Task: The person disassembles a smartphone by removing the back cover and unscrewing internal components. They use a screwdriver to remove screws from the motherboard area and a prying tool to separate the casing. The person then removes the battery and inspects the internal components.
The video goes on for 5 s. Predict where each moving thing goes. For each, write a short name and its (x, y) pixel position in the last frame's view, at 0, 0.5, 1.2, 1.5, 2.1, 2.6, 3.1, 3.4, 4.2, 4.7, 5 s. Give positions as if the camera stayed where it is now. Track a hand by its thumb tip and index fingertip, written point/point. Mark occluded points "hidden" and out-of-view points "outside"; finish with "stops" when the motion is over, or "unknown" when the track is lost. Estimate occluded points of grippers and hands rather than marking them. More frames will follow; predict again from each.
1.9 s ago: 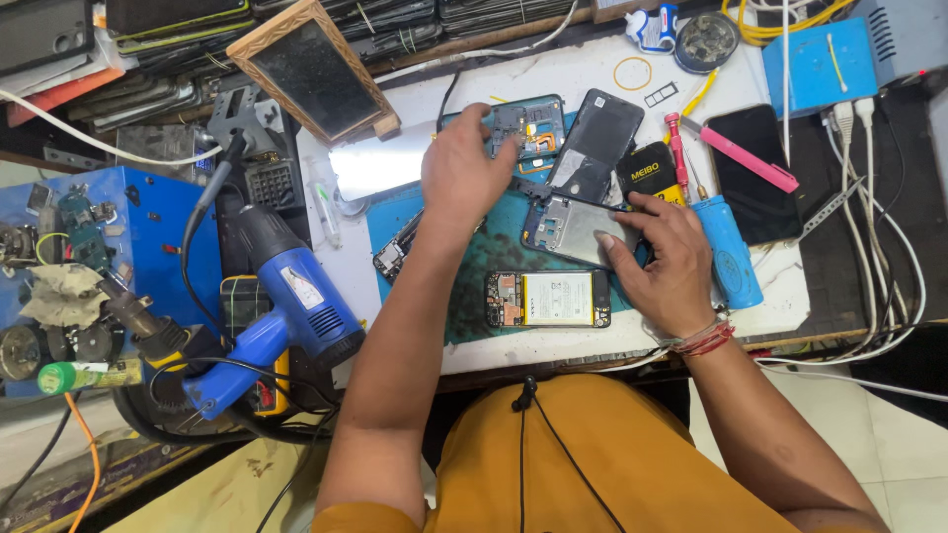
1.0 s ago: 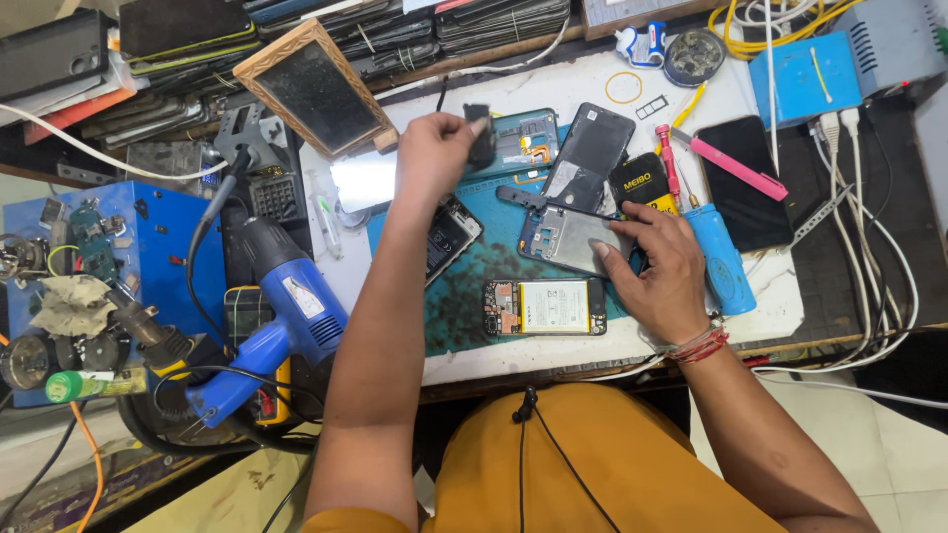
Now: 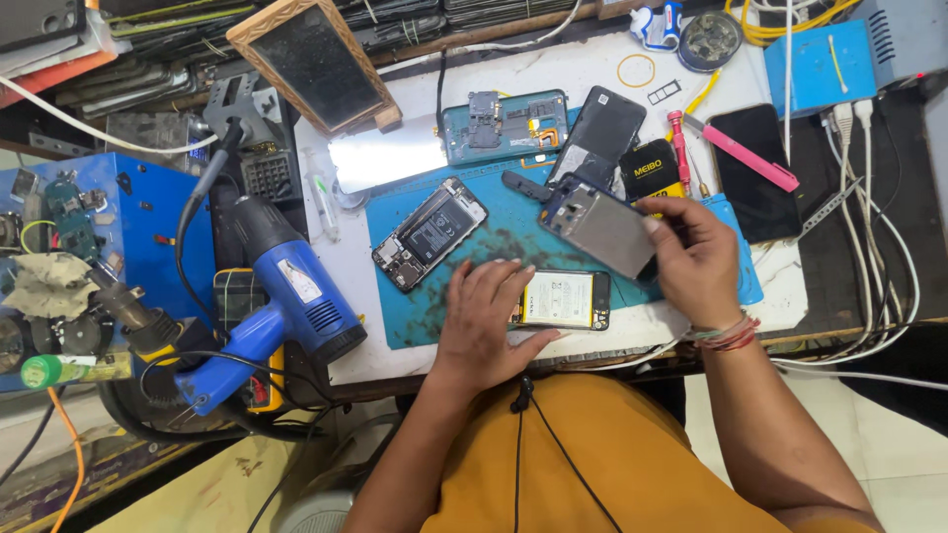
dark blue phone frame with grey metal plate: (601, 227) (629, 154) (600, 167) stops
opened smartphone with white and yellow battery: (551, 299) (551, 299) (551, 299) (544, 306) (541, 299) (537, 285) (516, 283) (541, 294) (532, 312) (536, 309) (535, 300)
left hand: (555, 336)/(528, 269) (558, 337)/(536, 271) (559, 342)/(539, 280) (556, 346)/(529, 294) (552, 334)/(518, 294) (546, 326)/(497, 288) (471, 280)/(523, 268) (456, 259)/(532, 279) (465, 286)/(553, 275) (493, 288)/(549, 269) (511, 287)/(515, 260)
right hand: (648, 224)/(644, 208) (701, 168)/(714, 136) (675, 182)/(682, 153) (622, 221)/(619, 199) (612, 226)/(612, 216) (623, 231)/(631, 224) (594, 179)/(597, 163) (571, 285)/(565, 262) (556, 302)/(558, 287) (536, 332)/(545, 275) (543, 329)/(544, 309)

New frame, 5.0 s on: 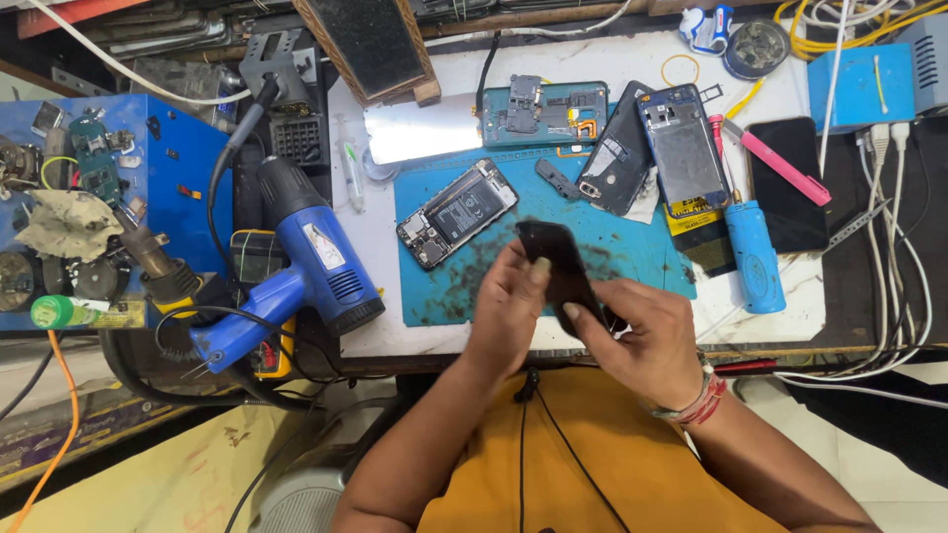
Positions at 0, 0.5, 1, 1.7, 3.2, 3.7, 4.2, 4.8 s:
opened smartphone with white and yellow battery: (564, 280) (553, 311) stops
left hand: (545, 264)/(549, 237) (545, 294)/(547, 287) (551, 297)/(552, 291) (549, 297)/(551, 294) (553, 297)/(554, 295) (550, 297)/(554, 293) (558, 297)/(560, 293) (557, 294)/(556, 286)
right hand: (574, 308)/(576, 288) (583, 316)/(572, 312) (585, 316)/(575, 314) (582, 319)/(573, 318) (583, 319)/(573, 316) (585, 320)/(575, 317) (588, 320)/(579, 319) (598, 303)/(588, 298)

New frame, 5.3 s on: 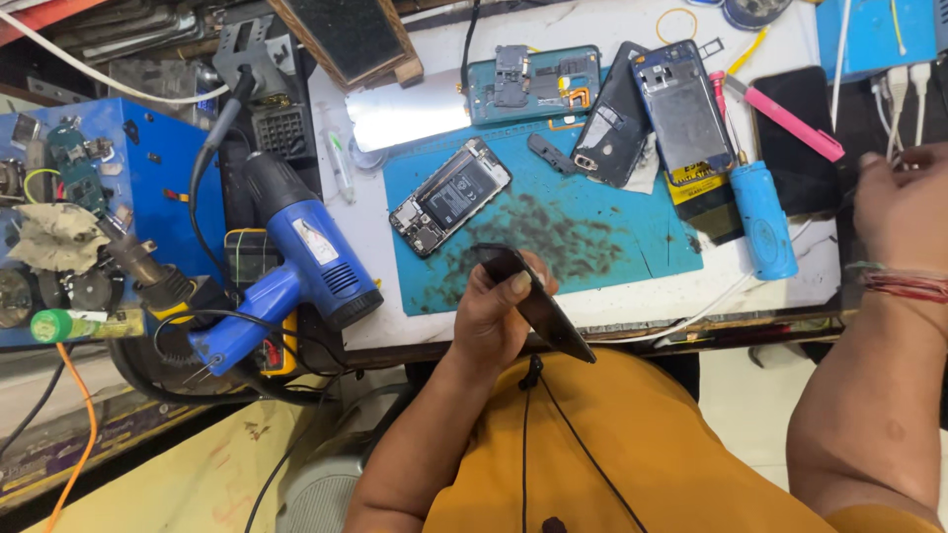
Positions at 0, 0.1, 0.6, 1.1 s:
opened smartphone with white and yellow battery: (535, 302) (531, 308) (495, 324) (531, 304)
thin metal tweezers: hidden hidden (877, 201) (659, 306)
left hand: (521, 282)/(524, 279) (507, 281)/(519, 288) (428, 281)/(503, 281) (500, 277)/(510, 272)
right hand: (868, 162)/(902, 153) (852, 184)/(888, 175) (885, 200)/(867, 164) (636, 306)/(615, 264)

